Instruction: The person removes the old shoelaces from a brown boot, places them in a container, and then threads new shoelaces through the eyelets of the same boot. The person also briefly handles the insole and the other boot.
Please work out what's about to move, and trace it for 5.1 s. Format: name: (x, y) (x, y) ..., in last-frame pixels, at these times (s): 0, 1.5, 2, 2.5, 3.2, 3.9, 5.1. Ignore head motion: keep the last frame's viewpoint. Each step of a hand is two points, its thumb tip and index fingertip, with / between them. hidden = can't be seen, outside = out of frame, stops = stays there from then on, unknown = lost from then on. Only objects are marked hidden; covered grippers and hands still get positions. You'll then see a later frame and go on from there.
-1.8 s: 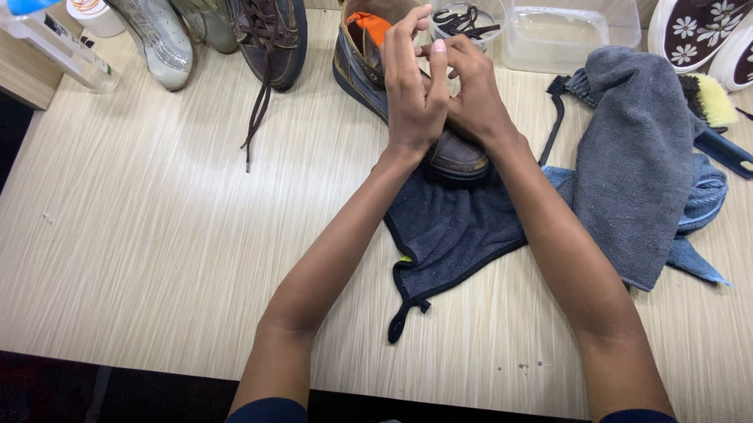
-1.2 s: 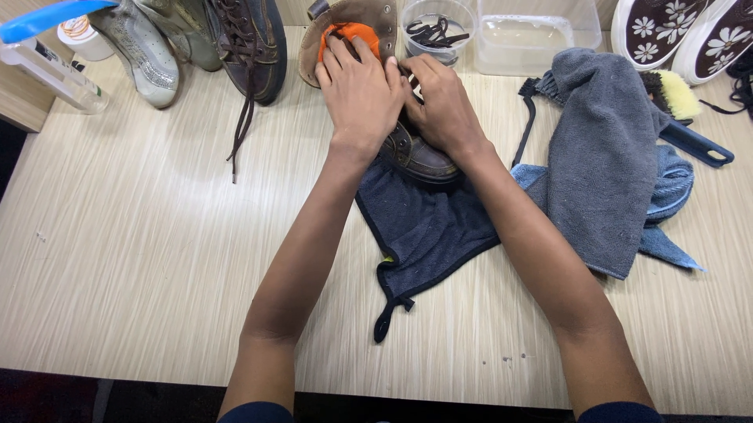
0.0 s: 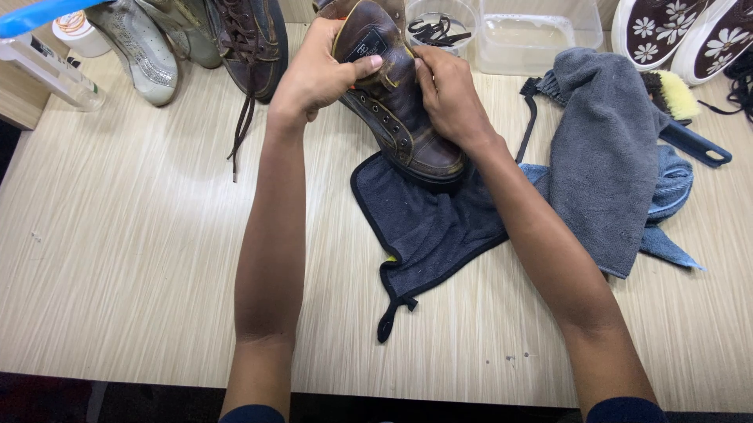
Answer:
unlaced brown leather boot: (398, 103) (402, 100) (391, 57) (367, 51) (357, 55) (364, 49) (361, 42)
laced brown leather boot: (251, 45) (251, 45) (251, 45) (251, 45) (251, 45) (248, 26) (208, 63)
long brown shoelace: (247, 65) (247, 65) (247, 65) (247, 65) (247, 65) (247, 65) (255, 165)
left hand: (381, 59)/(379, 41) (336, 31)/(335, 44) outside outside (305, 14)/outside outside (303, 72)/(200, 82)
right hand: (413, 58)/(402, 61) (500, 104)/(462, 99) (446, 73)/(445, 55) (427, 95)/(394, 78) (385, 125)/(383, 47) (398, 127)/(386, 113) (428, 79)/(421, 34)

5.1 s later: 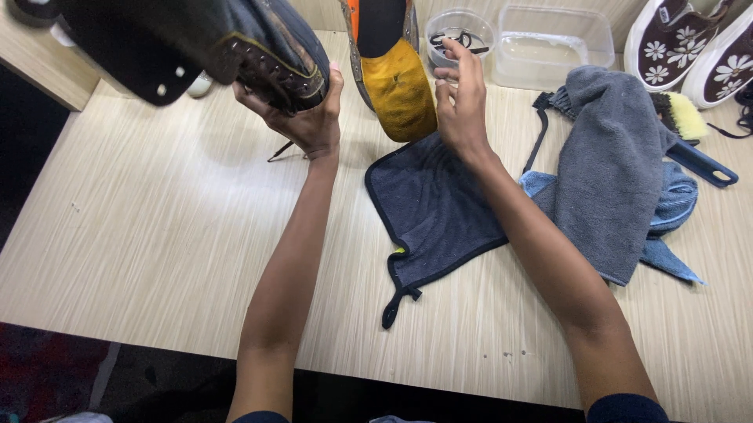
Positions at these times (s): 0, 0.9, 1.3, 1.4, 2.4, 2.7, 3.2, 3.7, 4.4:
laced brown leather boot: (253, 53) (511, 98) (474, 140) (477, 140) (487, 137) (480, 138) (481, 132) (484, 135) (490, 137)
long brown shoelace: (282, 149) (465, 118) (447, 143) (456, 140) (471, 152) (471, 152) (474, 142) (480, 133) (485, 134)
left hand: (333, 68)/(242, 70) (450, 193)/(427, 117) (439, 177)/(425, 141) (447, 166)/(434, 132) (474, 79)/(475, 43) (467, 97)/(460, 101) (493, 73)/(491, 70) (485, 89)/(478, 79) (498, 88)/(499, 68)
right hand: (447, 83)/(443, 41) (599, 34)/(572, 54) (530, 95)/(516, 91) (531, 80)/(517, 78) (547, 49)/(526, 8) (494, 112)/(497, 103) (497, 97)/(502, 90) (527, 46)/(521, 70) (508, 46)/(510, 45)

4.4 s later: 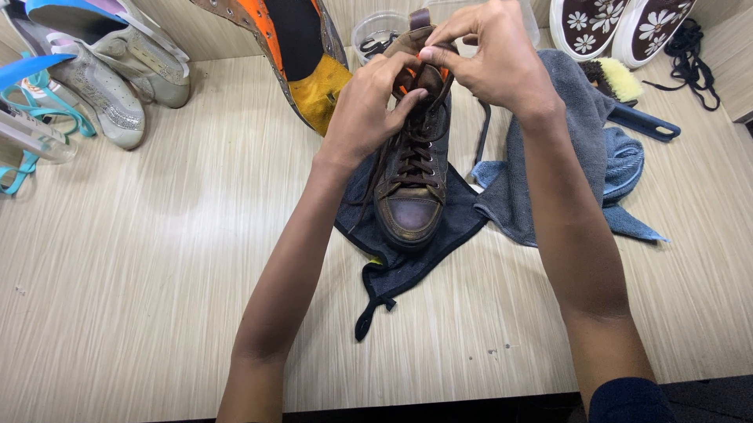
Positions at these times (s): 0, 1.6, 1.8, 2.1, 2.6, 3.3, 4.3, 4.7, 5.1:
left hand: (423, 91)/(418, 71) (412, 101)/(422, 28) (399, 93)/(410, 75) (418, 110)/(415, 98) (404, 84)/(405, 90) (338, 43)/(336, 64) (427, 114)/(443, 82) (395, 67)/(401, 69) (341, 86)/(348, 20)
right hand: (420, 49)/(423, 48) (425, 28)/(431, 24) (476, 7)/(472, 28) (492, 11)/(494, 36) (494, 110)/(494, 117) (453, 70)/(423, 25) (454, 76)/(424, 31) (447, 75)/(416, 52) (459, 77)/(426, 34)

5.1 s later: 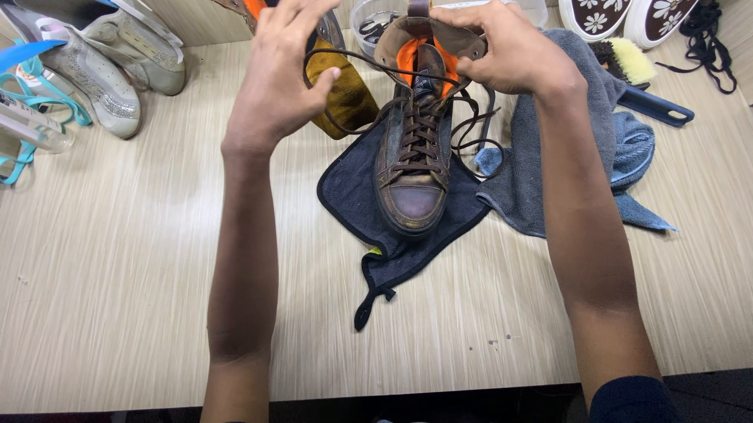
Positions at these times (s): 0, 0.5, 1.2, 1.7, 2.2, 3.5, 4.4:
unlaced brown leather boot: (324, 61) (324, 61) (324, 61) (271, 64) (247, 57) (236, 49) (237, 52)
left hand: (337, 70)/outside (424, 82)/(422, 82) (387, 104)/(381, 92) (270, 7)/outside (241, 39)/(218, 49) outside (427, 92)/(408, 48)

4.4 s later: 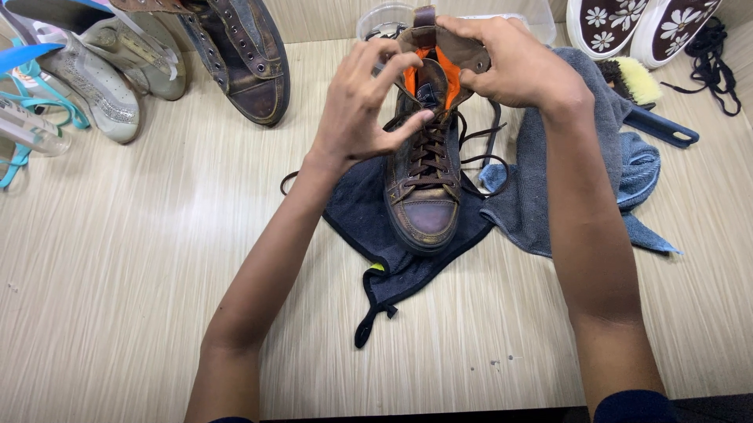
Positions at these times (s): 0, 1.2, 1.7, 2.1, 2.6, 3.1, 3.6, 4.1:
left hand: (433, 109)/(416, 65) (400, 117)/(401, 111) (416, 137)/(395, 102) (414, 138)/(396, 104) (413, 137)/(394, 105) (409, 136)/(400, 109) (410, 133)/(404, 103) (408, 133)/(403, 95)
right hand: (467, 73)/(436, 20) (426, 116)/(432, 119) (414, 114)/(442, 116) (446, 89)/(445, 91) (428, 75)/(448, 72) (451, 48)/(461, 82) (411, 120)/(395, 100) (455, 75)/(435, 88)

